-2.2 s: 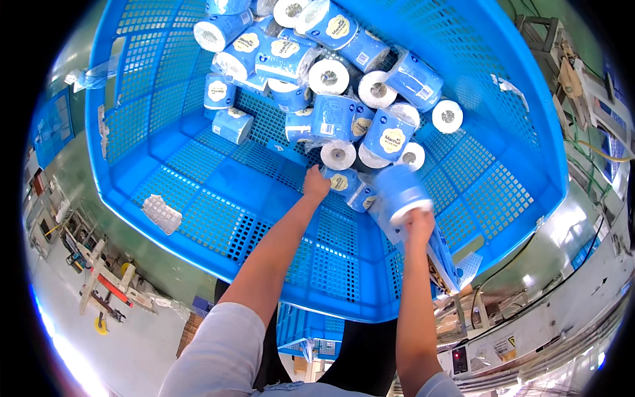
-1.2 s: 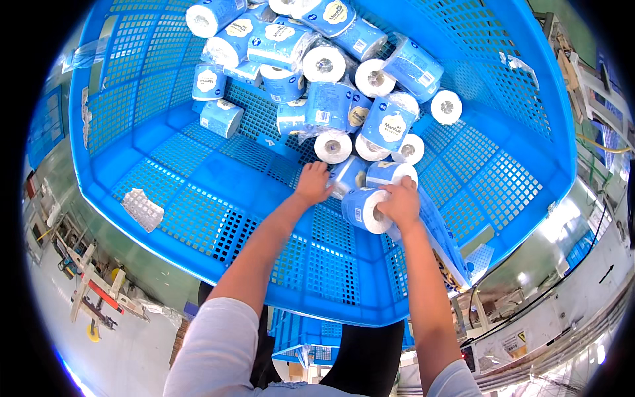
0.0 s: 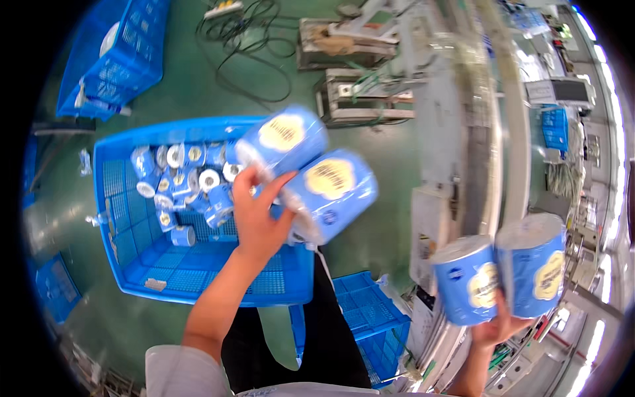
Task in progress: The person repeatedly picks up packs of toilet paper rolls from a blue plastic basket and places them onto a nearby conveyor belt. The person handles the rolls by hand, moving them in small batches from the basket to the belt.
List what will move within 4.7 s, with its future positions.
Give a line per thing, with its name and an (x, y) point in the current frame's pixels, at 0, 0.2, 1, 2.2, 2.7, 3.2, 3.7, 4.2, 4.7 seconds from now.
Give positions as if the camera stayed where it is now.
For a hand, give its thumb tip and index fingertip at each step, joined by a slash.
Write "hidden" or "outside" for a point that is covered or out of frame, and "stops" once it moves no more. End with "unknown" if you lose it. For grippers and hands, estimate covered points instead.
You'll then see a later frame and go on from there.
blue-wrapped toilet roll: (466, 280) (502, 302) (502, 245) hidden hidden hidden hidden hidden hidden
blue-wrapped toilet roll: (532, 266) (534, 274) (511, 191) hidden hidden hidden hidden hidden hidden
blue-wrapped toilet roll: (329, 196) (520, 224) (515, 134) hidden hidden hidden hidden hidden hidden
blue-wrapped toilet roll: (283, 142) (515, 141) (510, 84) hidden hidden hidden hidden hidden hidden
blue-wrapped toilet roll: (220, 198) (220, 198) (220, 198) (234, 214) (213, 231) (210, 229) (284, 192) (511, 243) (509, 141)
blue-wrapped toilet roll: (198, 200) (198, 200) (198, 200) (198, 200) (198, 200) (199, 204) (236, 157) (512, 177) (506, 97)
blue-wrapped toilet roll: (249, 190) (249, 190) (249, 190) (263, 206) (259, 214) (233, 225) (347, 270) (478, 310) (494, 243)
blue-wrapped toilet roll: (236, 192) (236, 192) (236, 192) (236, 192) (236, 192) (234, 197) (403, 225) (504, 278) (506, 194)
left hand: (291, 211)/(292, 182) (498, 212)/(523, 187) (264, 223)/(260, 206) (225, 225)/(219, 217) (205, 231)/(204, 220) (207, 225)/(206, 217) (252, 215)/(246, 186) (515, 220)/(517, 205) (307, 194)/(308, 181)
right hand: (472, 301)/(494, 289) (512, 319)/(519, 302) (290, 264)/(289, 242) (267, 205)/(263, 191) (258, 206)/(254, 199) (240, 218)/(238, 209) (380, 282)/(394, 266) (491, 315)/(494, 302) (320, 259)/(319, 245)

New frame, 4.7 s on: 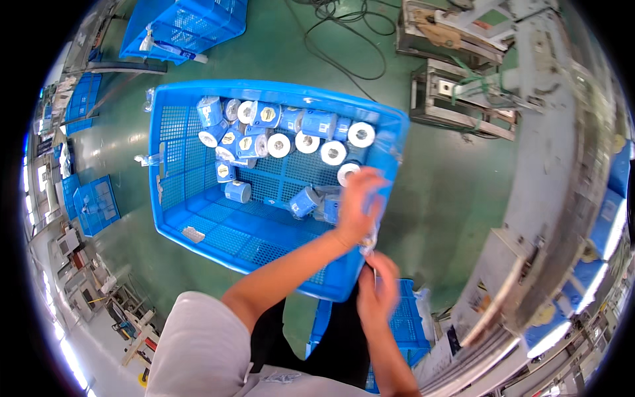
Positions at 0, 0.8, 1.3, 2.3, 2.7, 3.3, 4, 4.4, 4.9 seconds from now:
blue-wrapped toilet roll: (279, 145) (276, 150) (335, 40) (620, 134) hidden hidden hidden hidden hidden
blue-wrapped toilet roll: (308, 141) (301, 152) (435, 114) (618, 190) hidden hidden hidden hidden hidden
blue-wrapped toilet roll: (333, 153) (343, 154) (485, 256) (595, 256) hidden hidden hidden hidden hidden
blue-wrapped toilet roll: (348, 175) (340, 182) (403, 311) (563, 306) hidden hidden hidden hidden hidden
blue-wrapped toilet roll: (361, 135) (361, 135) (361, 135) (361, 135) (366, 129) (358, 150) (313, 158) (302, 217) (418, 351)
blue-wrapped toilet roll: (319, 123) (319, 123) (319, 123) (319, 123) (312, 146) (314, 173) (283, 133) (269, 167) (280, 212)
blue-wrapped toilet roll: (342, 128) (342, 128) (342, 128) (342, 128) (342, 128) (342, 128) (337, 153) (334, 186) (493, 326)
blue-wrapped toilet roll: (266, 114) (266, 114) (266, 114) (266, 114) (266, 114) (266, 114) (277, 113) (264, 139) (277, 152)
left hand: (378, 199)/(383, 185) (296, 153)/(286, 148) (372, 151)/(358, 90) (334, 182)/(337, 165) (297, 143)/(293, 138) (309, 176)/(306, 174) (275, 131)/(269, 122) (257, 187)/(252, 163) (269, 218)/(265, 187)
right hand: (370, 274)/(373, 260) (339, 172)/(339, 168) (447, 332)/(459, 312) (352, 224)/(358, 209) (363, 131)/(373, 122) (364, 147)/(371, 139) (324, 163)/(332, 157) (330, 229)/(331, 211) (450, 373)/(464, 361)

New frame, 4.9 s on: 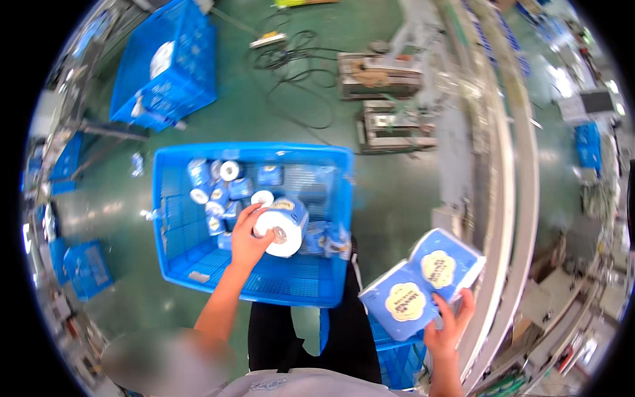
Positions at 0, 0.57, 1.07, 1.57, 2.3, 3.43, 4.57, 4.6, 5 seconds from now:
blue-wrapped toilet roll: (400, 301) (502, 315) (506, 268) hidden hidden hidden hidden hidden hidden
blue-wrapped toilet roll: (282, 226) (511, 241) (518, 150) hidden hidden hidden hidden hidden hidden
blue-wrapped toilet roll: (446, 263) (512, 282) (519, 203) hidden hidden hidden hidden hidden hidden
blue-wrapped toilet roll: (269, 175) (269, 175) (269, 175) (269, 175) (269, 175) (269, 175) (551, 281) (553, 282) (523, 283)
blue-wrapped toilet roll: (240, 188) (240, 188) (240, 188) (240, 188) (240, 188) (309, 186) (505, 300) (509, 304) (494, 316)
blue-wrapped toilet roll: (225, 241) (225, 241) (225, 241) (225, 241) (230, 244) (231, 241) (500, 217) (520, 223) (516, 243)
blue-wrapped toilet roll: (215, 225) (215, 225) (215, 225) (215, 225) (215, 225) (217, 237) (457, 158) (485, 164) (521, 186)
left hand: (275, 231)/(270, 210) (520, 234)/(522, 214) (358, 257)/(366, 241) (248, 257)/(239, 250) (235, 243)/(230, 236) (232, 240)/(226, 236) (452, 233)/(470, 204) (472, 237)/(491, 208) (518, 229)/(520, 216)
right hand: (436, 317)/(439, 298) (509, 316)/(515, 303) (523, 279)/(520, 266) (298, 220)/(287, 208) (318, 171)/(319, 171) (304, 182)/(316, 176) (518, 317)/(532, 307) (519, 320)/(531, 309) (502, 320)/(503, 307)

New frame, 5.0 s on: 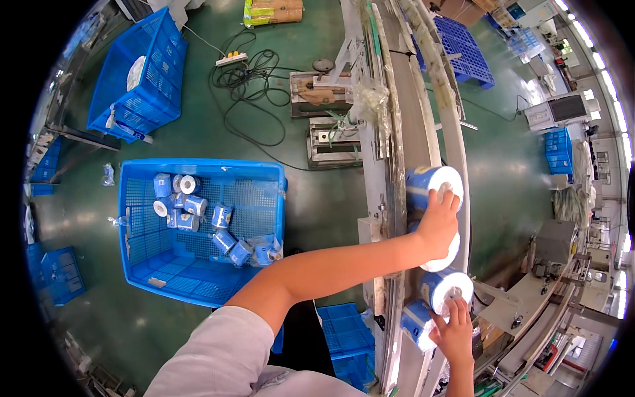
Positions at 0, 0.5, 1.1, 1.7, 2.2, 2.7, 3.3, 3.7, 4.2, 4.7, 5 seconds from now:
blue-wrapped toilet roll: (446, 291) (407, 187) hidden hidden hidden hidden hidden hidden hidden hidden hidden
blue-wrapped toilet roll: (421, 326) (404, 253) hidden hidden hidden hidden hidden hidden hidden hidden hidden
blue-wrapped toilet roll: (435, 248) (401, 134) hidden hidden hidden hidden hidden hidden hidden hidden hidden
blue-wrapped toilet roll: (435, 188) (387, 79) hidden hidden hidden hidden hidden hidden hidden hidden hidden
blue-wrapped toilet roll: (163, 206) (163, 206) (162, 207) (178, 245) (176, 237) (177, 255) (181, 255) (187, 210) (456, 246) (382, 163) hidden
blue-wrapped toilet roll: (163, 185) (163, 185) (165, 185) (202, 233) (212, 254) stops
blue-wrapped toilet roll: (189, 185) (189, 185) (189, 185) (189, 185) (189, 185) (189, 185) (196, 199) (246, 220) (457, 304) (407, 221) hidden
blue-wrapped toilet roll: (173, 219) (173, 219) (173, 219) (173, 219) (171, 222) (169, 239) (167, 245) (169, 196) (449, 173) (377, 113) hidden
blue-wrapped toilet roll: (189, 222) (189, 222) (189, 222) (189, 222) (187, 219) (208, 190) (205, 221) (236, 257) (431, 339) (388, 263) hidden
left hand: (439, 234)/(442, 220) (266, 214)/(268, 196) (169, 211)/(169, 215) (183, 249)/(181, 242) (179, 235)/(179, 231) (181, 255)/(180, 247) (186, 254)/(183, 246) (189, 228)/(183, 211) (452, 234)/(456, 217) (296, 200)/(301, 182) (186, 242)/(181, 231)
right hand: (436, 330)/(435, 316) (379, 260)/(363, 240) (173, 185)/(183, 181) (199, 223)/(196, 215) (195, 224)/(186, 226) (202, 191)/(202, 187) (212, 209)/(207, 203) (262, 270)/(257, 250) (447, 351)/(447, 334) (364, 272)/(363, 256) (208, 236)/(202, 227)

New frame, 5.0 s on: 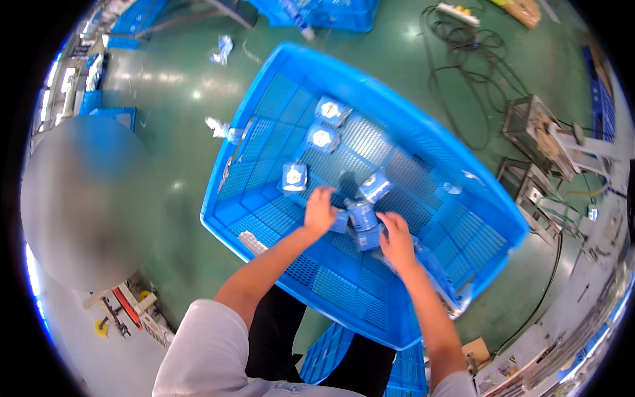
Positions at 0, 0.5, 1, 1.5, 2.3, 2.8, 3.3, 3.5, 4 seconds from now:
blue-wrapped toilet roll: (338, 220) (338, 220) (338, 220) (338, 220) (338, 220) (334, 222) (372, 234) (379, 240) (396, 271)
blue-wrapped toilet roll: (294, 178) (298, 173) (304, 187) (296, 190) (308, 196) (307, 197) (323, 210) stops
blue-wrapped toilet roll: (322, 137) (325, 135) (342, 188) stops
blue-wrapped toilet roll: (331, 111) (331, 111) (341, 108) (357, 178) (397, 212) stops
left hand: (333, 209)/(335, 190) (302, 183)/(289, 167) (310, 187)/(303, 178) (303, 185)/(300, 178) (313, 194)/(312, 185) (306, 196)/(307, 188) (372, 232)/(371, 197) (382, 229)/(378, 215) (387, 239)/(389, 232)
right hand: (386, 234)/(385, 217) (328, 138)/(352, 136) (344, 109)/(358, 109) (385, 185)/(378, 179) (372, 226)/(376, 215) (351, 221)/(348, 220) (380, 244)/(367, 238) (403, 244)/(392, 237) (426, 269)/(422, 247)

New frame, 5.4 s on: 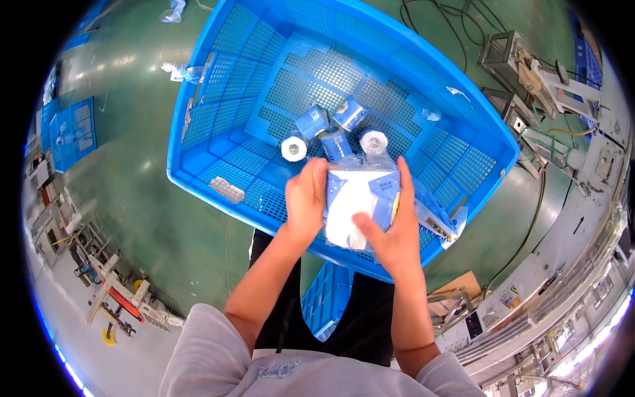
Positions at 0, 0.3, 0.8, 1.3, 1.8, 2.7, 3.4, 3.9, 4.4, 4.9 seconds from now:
blue-wrapped toilet roll: (349, 114) (349, 114) (349, 114) (349, 114) (349, 114) (333, 142) (353, 157) (389, 198) (347, 197) hidden
blue-wrapped toilet roll: (361, 203) (351, 207) (328, 200) hidden hidden hidden hidden hidden hidden hidden
blue-wrapped toilet roll: (373, 141) (373, 141) (373, 141) (373, 141) (370, 141) hidden (341, 126) (341, 126) (341, 126) hidden
left hand: (320, 160)/(329, 170) (321, 145)/(319, 174) (308, 152)/(323, 161) (277, 173)/(282, 173) (285, 169)/(287, 163) (309, 141)/(301, 131) (324, 152)/(338, 149) (353, 201)/(373, 170) (346, 207)/(354, 188) (299, 149)/(280, 141)
right hand: (380, 197)/(396, 164) (389, 192)/(379, 192) (377, 169)/(356, 153) unknown

